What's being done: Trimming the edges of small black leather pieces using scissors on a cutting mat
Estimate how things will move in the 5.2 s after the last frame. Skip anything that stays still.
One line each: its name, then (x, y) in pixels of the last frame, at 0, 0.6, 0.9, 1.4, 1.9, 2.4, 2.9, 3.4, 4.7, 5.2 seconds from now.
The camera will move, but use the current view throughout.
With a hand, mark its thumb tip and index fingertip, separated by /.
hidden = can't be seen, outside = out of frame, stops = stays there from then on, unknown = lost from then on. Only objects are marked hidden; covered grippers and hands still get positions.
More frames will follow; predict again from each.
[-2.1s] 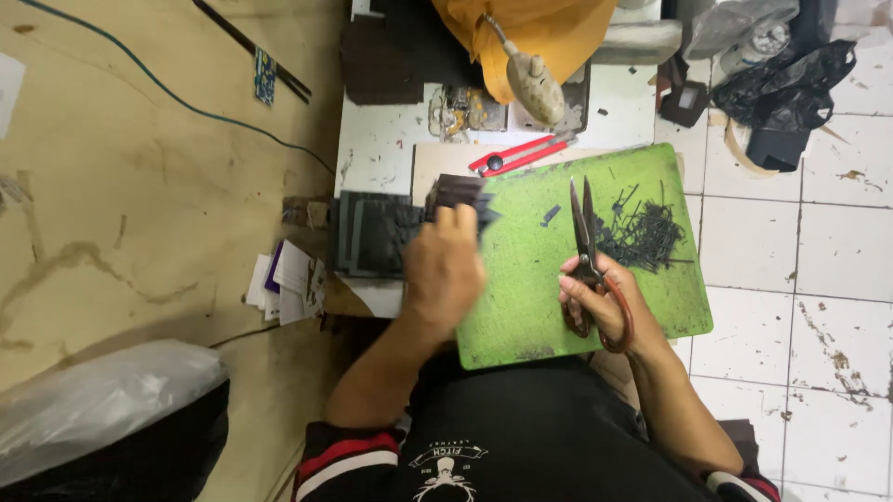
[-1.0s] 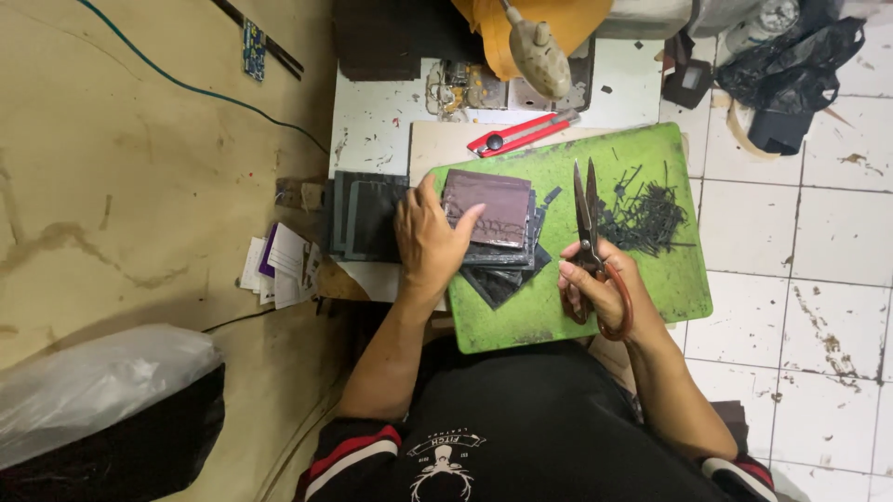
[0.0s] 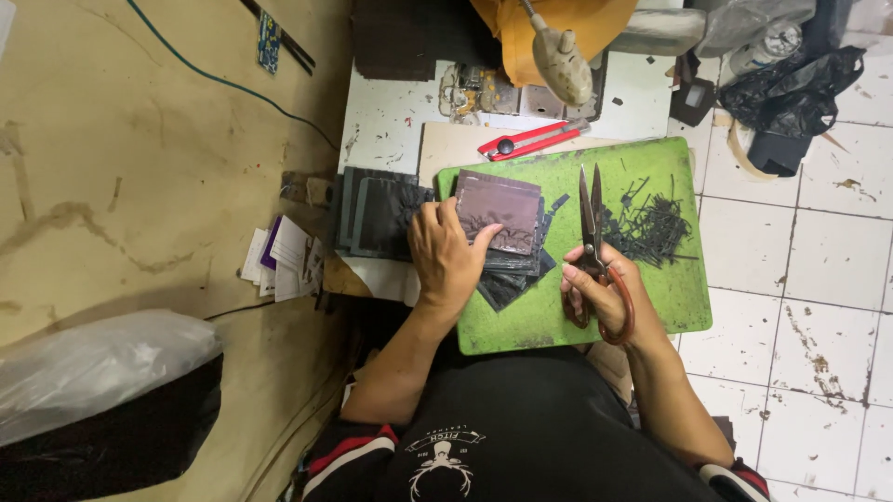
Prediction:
scissors with orange-brown handles: (592, 259) (590, 261) (590, 263) (580, 250) (575, 236) (571, 237) (584, 237) (545, 250) (565, 250) (564, 254)
brown leather piece: (498, 213) (470, 189) (396, 47) (399, 70) stops
black leather card-slot panel: hidden (502, 230) (502, 230) (502, 230) (521, 231) (522, 228) (525, 227) (541, 227) (557, 227) (564, 221)
left hand: (499, 228)/(455, 202) (462, 199)/(452, 195) (427, 90)/(399, 60) (486, 245)/(450, 216) (487, 255)/(481, 233) (488, 259)/(487, 231) (489, 257)/(488, 241) (504, 271)/(505, 254) (522, 264)/(529, 259) (521, 260)/(529, 252)
right hand: (565, 267)/(564, 256) (565, 270)/(565, 260) (564, 273)/(568, 266) (554, 261)/(563, 246) (556, 247)/(574, 228) (561, 251)/(572, 232) (559, 242)/(581, 221) (508, 262)/(535, 240) (547, 258)/(550, 243) (538, 256)/(553, 242)

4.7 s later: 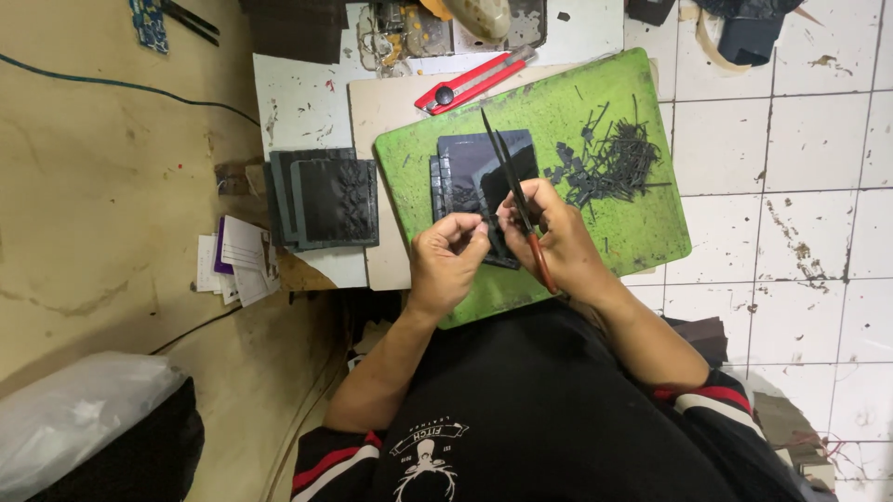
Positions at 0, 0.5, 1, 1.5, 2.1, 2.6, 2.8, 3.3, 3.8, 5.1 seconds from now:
scissors with orange-brown handles: (522, 209) (521, 214) (513, 216) (518, 208) (519, 211) (520, 210) (521, 211) (520, 203) (528, 197) (593, 181)
left hand: (482, 229)/(488, 222) (479, 225)/(487, 214) (486, 221)/(492, 213) (485, 218)/(491, 216) (485, 218)/(494, 213) (487, 218)/(495, 213) (487, 218)/(496, 213) (482, 220)/(490, 218) (484, 216)/(491, 217) (512, 227)/(518, 212)
right hand: (505, 220)/(505, 204) (494, 221)/(507, 203) (494, 213)/(502, 201) (501, 214)/(503, 201) (496, 217)/(504, 201) (499, 218)/(501, 204) (499, 215)/(503, 203) (500, 214)/(506, 200) (500, 211)/(509, 189) (546, 207)/(568, 181)

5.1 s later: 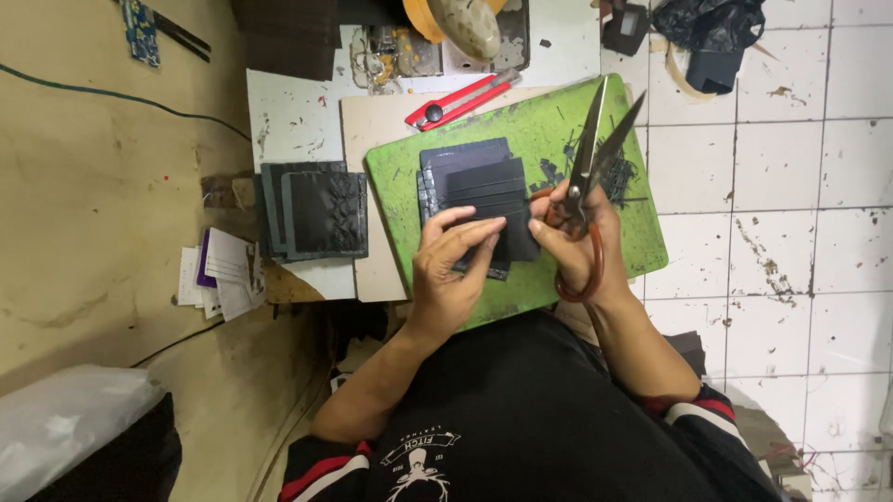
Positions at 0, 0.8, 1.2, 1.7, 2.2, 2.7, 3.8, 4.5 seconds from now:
scissors with orange-brown handles: (575, 195) (558, 200) (557, 200) (554, 196) (549, 198) (550, 196) (549, 200) (545, 220)
black leather card-slot panel: (491, 206) (469, 223) (466, 228) (467, 230) (464, 230) (467, 229) (468, 234) (487, 221)
left hand: (499, 237)/(505, 223) (447, 226)/(407, 189) (444, 229)/(418, 199) (443, 229)/(419, 198) (443, 231)/(419, 202) (446, 231)/(420, 201) (449, 232)/(427, 202) (493, 246)/(491, 238)
right hand: (531, 220)/(551, 195) (519, 225)/(538, 201) (518, 226)/(537, 201) (516, 223)/(530, 201) (513, 226)/(528, 201) (514, 225)/(529, 199) (514, 228)/(526, 204) (502, 238)/(523, 218)

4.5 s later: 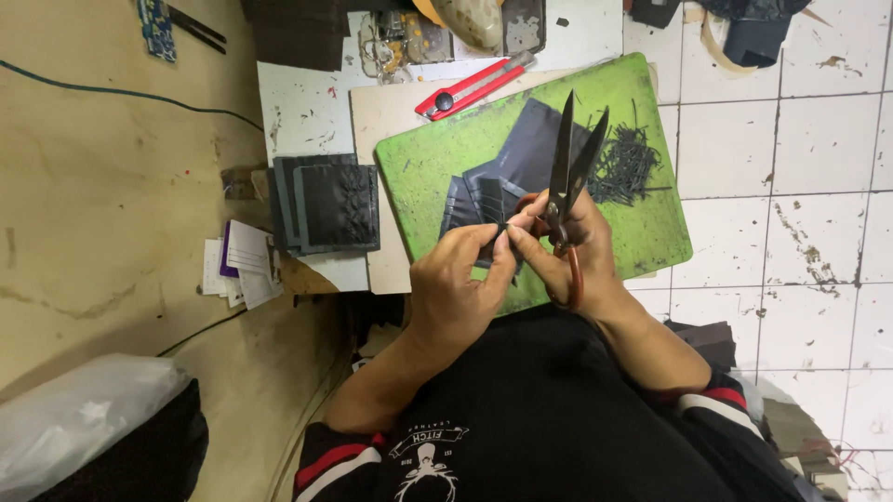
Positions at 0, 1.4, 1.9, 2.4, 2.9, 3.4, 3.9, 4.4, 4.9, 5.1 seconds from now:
scissors with orange-brown handles: (557, 212) (504, 210) (504, 210) (496, 220) (506, 208) (504, 213) (519, 199) (532, 208) (510, 294) (508, 292)
black leather card-slot panel: (495, 213) (484, 211) (483, 212) (485, 211) (487, 209) (492, 207) (490, 213) (485, 199) (489, 176) (494, 176)
left hand: (501, 240)/(499, 232) (458, 237)/(465, 234) (461, 241)/(465, 226) (460, 225)/(469, 221) (467, 226)/(474, 213) (472, 222)/(479, 211) (472, 216)/(477, 209) (435, 200)/(443, 195) (423, 187)/(430, 187) (428, 187)/(435, 185)
right hand: (512, 230)/(534, 209) (478, 230)/(484, 209) (466, 230)/(488, 205) (478, 224)/(483, 210) (471, 224)/(491, 199) (486, 216)/(492, 202) (490, 212)/(499, 192) (488, 214)/(501, 200) (545, 289)/(500, 317) (541, 286)/(497, 314)

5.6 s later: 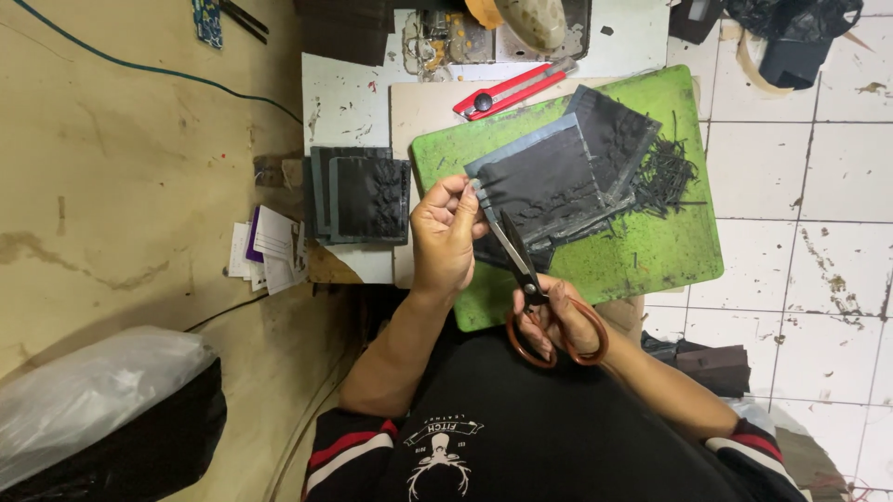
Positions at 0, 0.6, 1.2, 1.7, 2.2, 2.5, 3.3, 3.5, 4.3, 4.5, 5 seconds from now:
scissors with orange-brown handles: (530, 287) (558, 270) (524, 232) (549, 204) (548, 204) (558, 193) (552, 198) (551, 199) (549, 200) (543, 204) (541, 203)
left hand: (467, 188)/(472, 187) (474, 193)/(481, 190) (481, 201)/(488, 195) (504, 227)/(511, 229) (502, 227)/(513, 232) (507, 223)/(517, 223) (509, 223)/(518, 212) (507, 221)/(512, 211) (503, 212)/(508, 202) (506, 210)/(511, 201) (505, 204)/(512, 195)
right hand: (561, 283)/(515, 309) (529, 295)/(532, 277) (504, 235)/(516, 218) (521, 219)/(527, 200) (520, 222)/(530, 201) (520, 217)/(532, 192) (514, 206)/(534, 188) (519, 208)/(535, 192) (510, 207)/(532, 185) (515, 203)/(528, 191) (516, 192)/(523, 185)

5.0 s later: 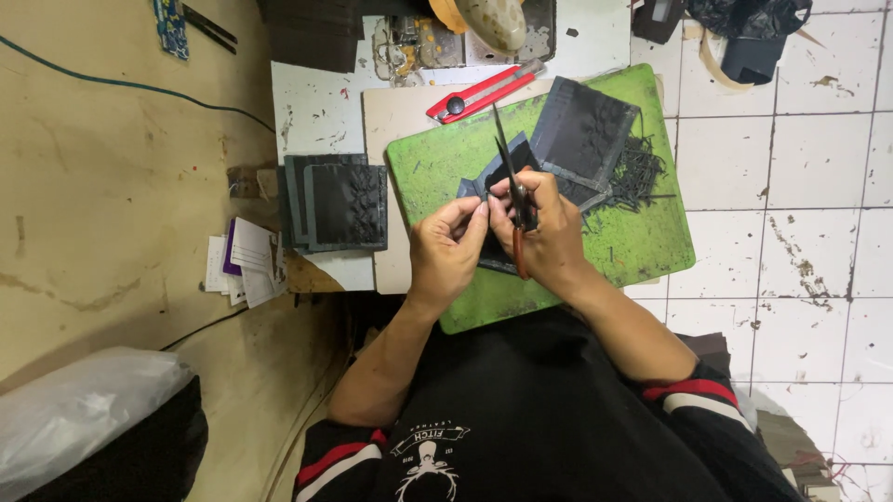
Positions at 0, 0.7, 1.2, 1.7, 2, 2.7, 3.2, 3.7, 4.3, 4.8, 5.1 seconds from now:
scissors with orange-brown handles: (519, 206) (539, 250) (519, 293) (515, 234) (503, 225) (513, 219) (526, 227) (512, 224) (505, 221) (518, 286) (522, 283)
black leather card-slot panel: (508, 177) (489, 167) (496, 157) (485, 184) (486, 176) (494, 173) stops
left hand: (484, 209)/(491, 200) (425, 180)/(434, 177) (429, 174)/(436, 174) (432, 202)/(435, 189) (468, 228)/(455, 205) (484, 225)/(482, 214) (483, 225)/(482, 214) (484, 225)/(483, 213) (476, 223)/(474, 213) (465, 221)/(465, 211) (467, 221)/(467, 212)
right hand: (495, 196)/(501, 190) (568, 253)/(512, 269) (561, 288)/(505, 317) (494, 246)/(505, 225) (483, 233)/(493, 212) (494, 224)/(508, 214) (500, 228)/(506, 211) (496, 230)/(505, 214) (488, 231)/(497, 206) (556, 274)/(507, 309) (555, 267)/(508, 305)

